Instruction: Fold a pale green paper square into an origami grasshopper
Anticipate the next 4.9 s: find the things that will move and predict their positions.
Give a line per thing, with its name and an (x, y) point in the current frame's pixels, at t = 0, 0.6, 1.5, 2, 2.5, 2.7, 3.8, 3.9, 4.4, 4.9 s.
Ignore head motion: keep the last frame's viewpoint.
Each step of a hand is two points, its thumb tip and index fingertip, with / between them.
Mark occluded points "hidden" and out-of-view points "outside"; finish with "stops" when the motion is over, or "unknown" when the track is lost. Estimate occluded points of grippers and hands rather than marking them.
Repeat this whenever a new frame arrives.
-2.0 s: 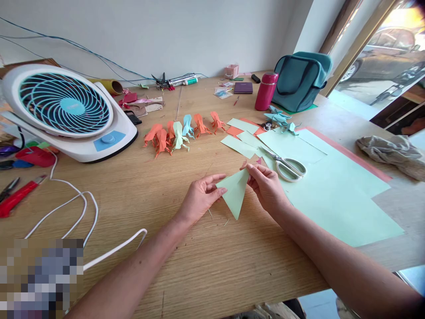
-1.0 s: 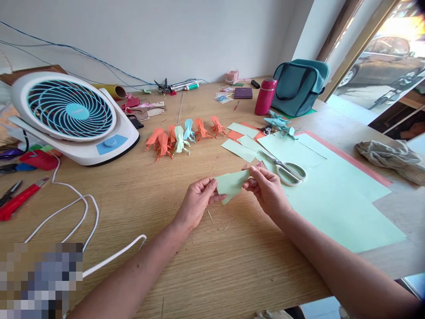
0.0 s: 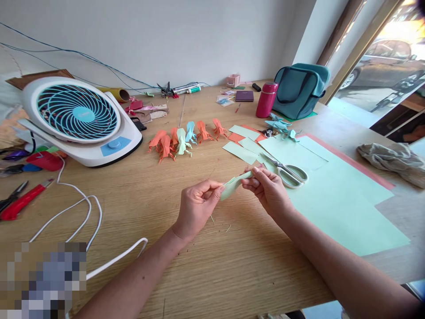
folded pale green paper: (232, 185) (228, 186) (219, 189) (223, 191) (228, 194) (228, 194) (228, 194) (229, 195) (226, 192) (224, 193)
left hand: (225, 188)/(227, 192) (219, 182)/(214, 195) (235, 217)/(238, 198) (238, 228)/(238, 198) (233, 228)/(230, 195) (229, 227)/(225, 192) (234, 227)/(227, 190) (233, 227)/(227, 191) (232, 229)/(232, 196) (232, 231)/(233, 195)
right hand: (253, 168)/(246, 172) (252, 168)/(249, 174) (245, 208)/(240, 212) (249, 214)/(237, 207) (249, 214)/(240, 207) (249, 214)/(239, 206) (250, 213)/(236, 203) (250, 212)/(236, 203) (253, 209)/(239, 198) (240, 209)/(233, 193)

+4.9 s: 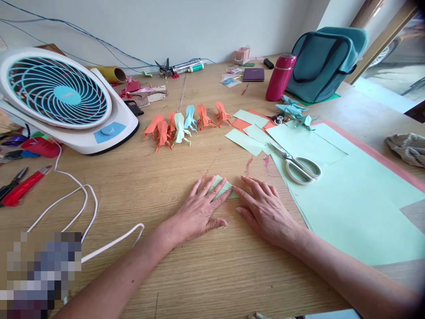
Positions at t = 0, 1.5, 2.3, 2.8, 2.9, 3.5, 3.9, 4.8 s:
right hand: (240, 206)/(234, 188) (235, 211)/(235, 190) (248, 217)/(245, 196) (258, 203)/(251, 194) (256, 205)/(246, 194) (256, 207)/(248, 202) (251, 211)/(243, 197) (215, 266)/(201, 232)

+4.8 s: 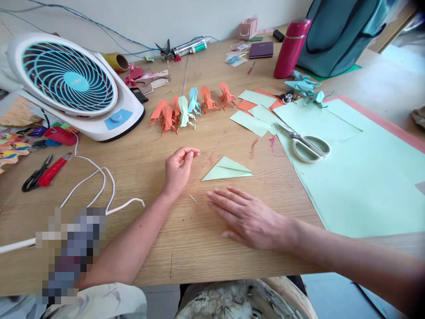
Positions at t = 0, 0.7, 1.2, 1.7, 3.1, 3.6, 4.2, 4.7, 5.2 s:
folded pale green paper: (226, 169) (231, 169) (230, 170) (224, 171) (227, 175) (226, 174) (229, 173) (224, 181) (229, 183)
left hand: (193, 152)/(199, 154) (217, 175)/(225, 167) (222, 182)/(228, 168) (218, 169)/(216, 166) (215, 184)/(230, 183) (221, 195)/(233, 187) (223, 196)/(232, 187) (214, 175)/(213, 174) (222, 179)/(215, 169)
right hand: (220, 233)/(207, 205) (261, 229)/(252, 195) (250, 175)/(242, 168) (243, 178)/(237, 173) (257, 184)/(240, 180) (249, 191)/(235, 183) (261, 181)/(257, 181) unknown

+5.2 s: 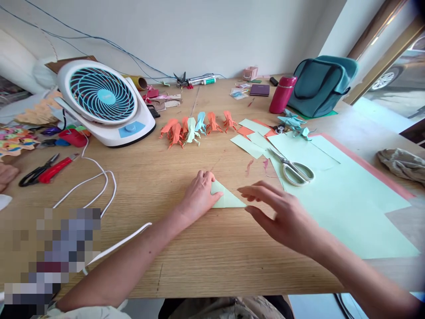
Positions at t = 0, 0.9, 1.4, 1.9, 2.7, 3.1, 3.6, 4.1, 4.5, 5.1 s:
folded pale green paper: (226, 198) (222, 197) (231, 197) (229, 198) (233, 192) (229, 190) (228, 194) (228, 196) (231, 197) (235, 199)
white-handled scissors: (290, 167) (290, 167) (290, 167) (290, 167) (290, 167) (290, 167) (290, 167) (288, 165) (267, 166) (252, 198)
left hand: (219, 193)/(214, 184) (229, 182)/(226, 179) (239, 174)/(230, 182) (231, 166)/(229, 175) (234, 172)/(228, 184) (227, 168)/(222, 180) (225, 168)/(221, 179) (226, 170)/(221, 181) (229, 168)/(225, 180) (230, 166)/(221, 178)

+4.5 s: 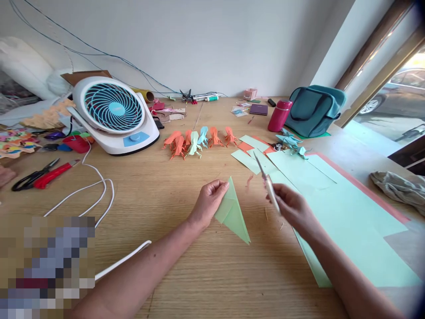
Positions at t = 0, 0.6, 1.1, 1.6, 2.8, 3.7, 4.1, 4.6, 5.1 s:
folded pale green paper: (232, 213) (237, 216) (238, 219) (239, 219) (236, 206) (236, 213) (251, 211) (248, 204) (242, 212)
white-handled scissors: (268, 183) (254, 215) (254, 217) (255, 217) (295, 187) (299, 192) stops
left hand: (231, 183)/(226, 195) (233, 182)/(223, 193) (234, 185)/(225, 196) (235, 184)/(226, 196) (231, 181)/(224, 191) (237, 189)/(228, 199) (239, 187)/(243, 196) (252, 204)/(252, 197) (245, 207)/(246, 202)
right hand: (270, 193)/(268, 193) (246, 227)/(257, 235) (247, 226)/(258, 236) (248, 226)/(260, 237) (296, 193)/(303, 198) (257, 221)/(243, 214) (264, 211)/(256, 207) (259, 215)/(254, 210) (257, 203)/(254, 196)

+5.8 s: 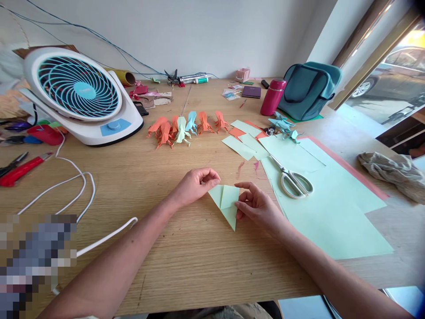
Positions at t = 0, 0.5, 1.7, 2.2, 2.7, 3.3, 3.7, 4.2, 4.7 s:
folded pale green paper: (226, 201) (216, 217) (225, 221) (232, 223) (231, 220) (225, 219) (223, 216) (226, 221) (226, 222)
left hand: (220, 177)/(219, 184) (212, 196)/(219, 199) (220, 230)/(219, 214) (227, 222)/(227, 212) (230, 212)/(226, 212) (217, 208)/(218, 211) (209, 205)/(208, 211) (208, 207)/(209, 215) (210, 206)/(207, 211)
right hand: (235, 202)/(234, 188) (228, 206)/(220, 201) (230, 214)/(231, 217) (240, 206)/(242, 210) (241, 206)/(243, 208) (227, 214)/(234, 218) (227, 210)/(236, 216) (230, 214)/(238, 220) (233, 211)/(239, 217)

